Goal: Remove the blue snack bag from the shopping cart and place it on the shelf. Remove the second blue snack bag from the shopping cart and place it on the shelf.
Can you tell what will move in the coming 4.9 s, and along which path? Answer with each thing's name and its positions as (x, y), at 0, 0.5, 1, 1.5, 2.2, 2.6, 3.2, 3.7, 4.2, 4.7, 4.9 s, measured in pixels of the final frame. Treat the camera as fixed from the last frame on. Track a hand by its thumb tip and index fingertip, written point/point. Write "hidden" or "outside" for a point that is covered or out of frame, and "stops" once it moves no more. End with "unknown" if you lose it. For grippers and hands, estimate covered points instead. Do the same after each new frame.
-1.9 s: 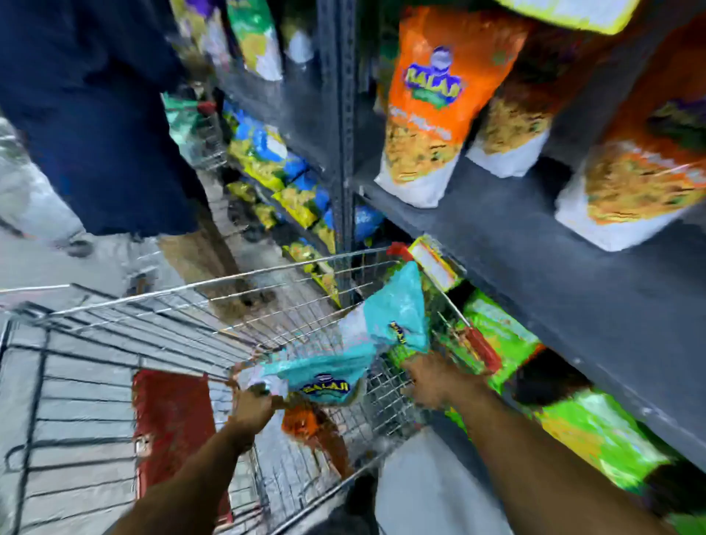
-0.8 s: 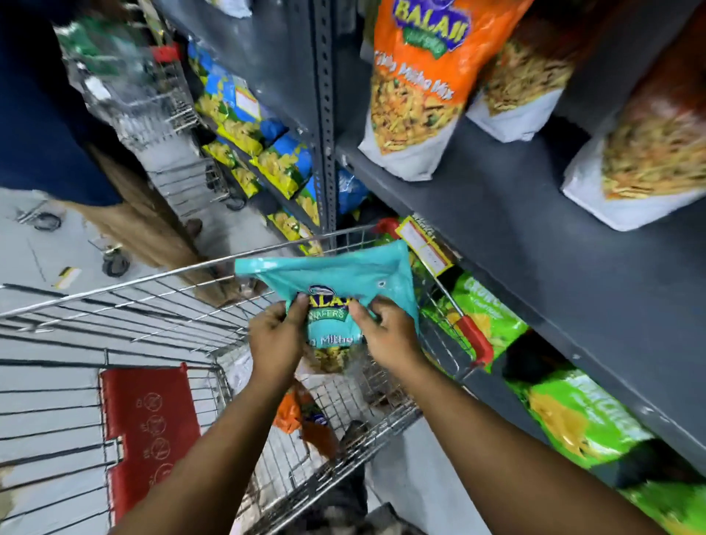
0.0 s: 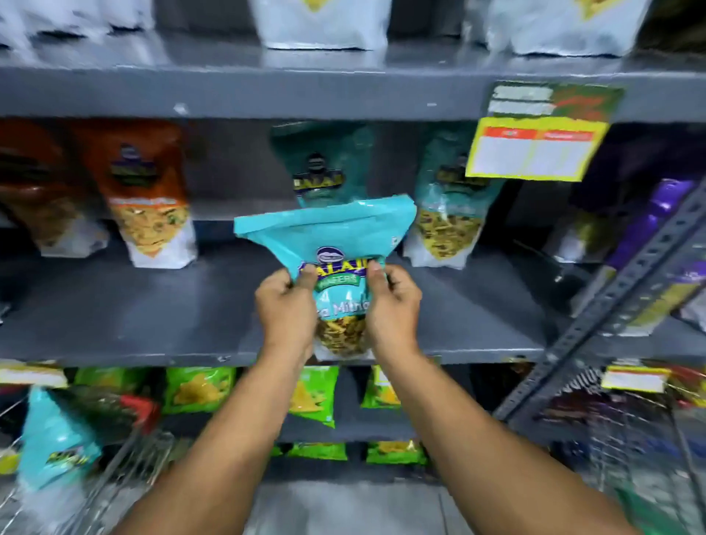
teal Balaji snack bag: (334, 276) (482, 256) (493, 251) stops
teal Balaji snack bag: (53, 454) (53, 454) (53, 454) (53, 454) (62, 441) (35, 452) outside (373, 258) (387, 258) (367, 255) (378, 252)
left hand: (326, 267)/(332, 276) (463, 251)/(464, 253) (275, 310)/(278, 302) outside (15, 439)/(31, 439) outside outside (336, 250)/(324, 282) (339, 251)/(355, 247) (337, 321)/(337, 300) (344, 324)/(329, 280)
right hand: (382, 265)/(370, 277) (517, 245)/(505, 252) (418, 322)/(450, 298) (31, 455)/(49, 423) (34, 485)/(43, 492) (44, 475)/(64, 481) (46, 336)/(57, 370) (407, 265)/(395, 275) (384, 316)/(423, 308) (351, 323)/(386, 280) (399, 310)/(401, 284)

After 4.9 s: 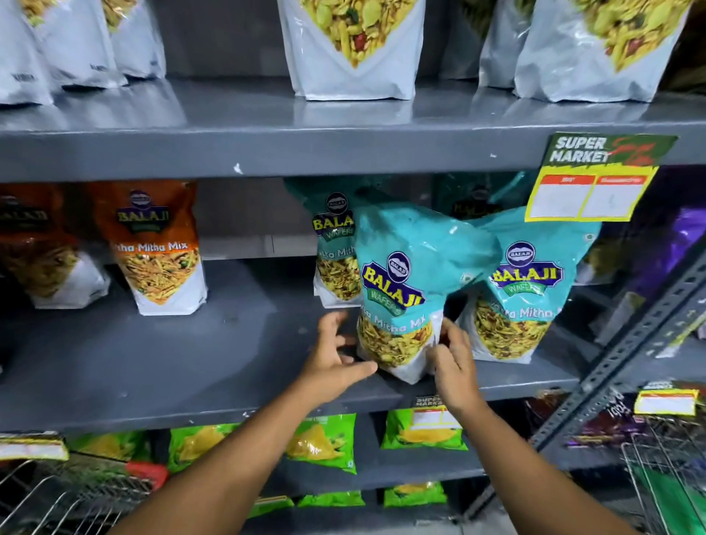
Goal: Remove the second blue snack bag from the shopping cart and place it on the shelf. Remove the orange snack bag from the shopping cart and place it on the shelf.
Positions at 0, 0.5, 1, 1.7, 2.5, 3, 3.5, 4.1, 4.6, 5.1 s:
orange Balaji snack bag: outside outside outside outside outside outside outside (57, 311) stops
left hand: (379, 369)/(357, 321) (376, 363)/(356, 325) outside outside outside outside outside (49, 330)/(66, 329) (29, 346)/(32, 346) (75, 383)/(59, 354)
right hand: (431, 348)/(429, 320) (445, 358)/(450, 341) (171, 505)/(156, 491) outside outside outside outside (58, 273)/(103, 246) (71, 431)/(123, 366) (62, 427)/(109, 340)

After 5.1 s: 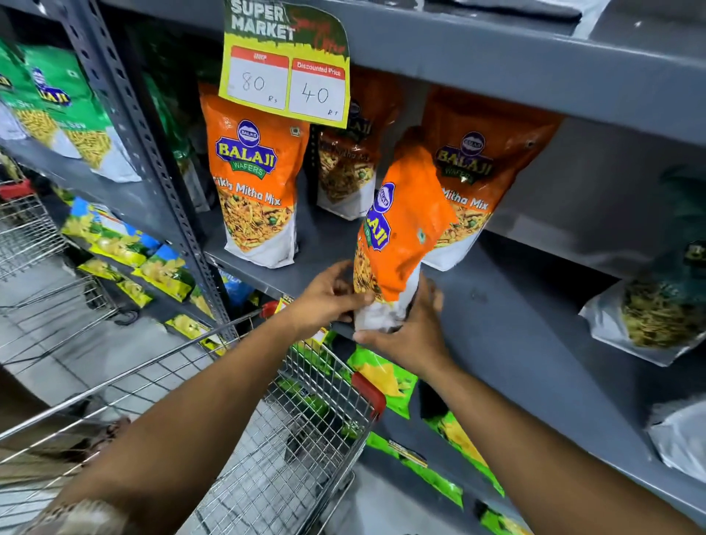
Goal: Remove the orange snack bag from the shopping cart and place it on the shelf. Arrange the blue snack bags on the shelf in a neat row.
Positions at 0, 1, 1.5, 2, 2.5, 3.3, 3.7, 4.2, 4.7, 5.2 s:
teal Balaji snack bag: (684, 438) (684, 438) (684, 438) (684, 438) (684, 438) (684, 438) (684, 438) (684, 438) outside outside
orange Balaji snack bag: (397, 237) (418, 235) (399, 232) (392, 239) (392, 239) (392, 239) (392, 239) (392, 239) hidden hidden
left hand: (373, 300)/(363, 266) (361, 311)/(358, 269) (358, 314)/(346, 266) (404, 372)/(393, 353) outside outside/(703, 399) (634, 461)/(612, 383) outside outside outside
right hand: (358, 333)/(401, 273) (412, 274)/(452, 239) (378, 319)/(391, 281) (461, 357)/(496, 309) outside outside (681, 479)/outside outside outside outside

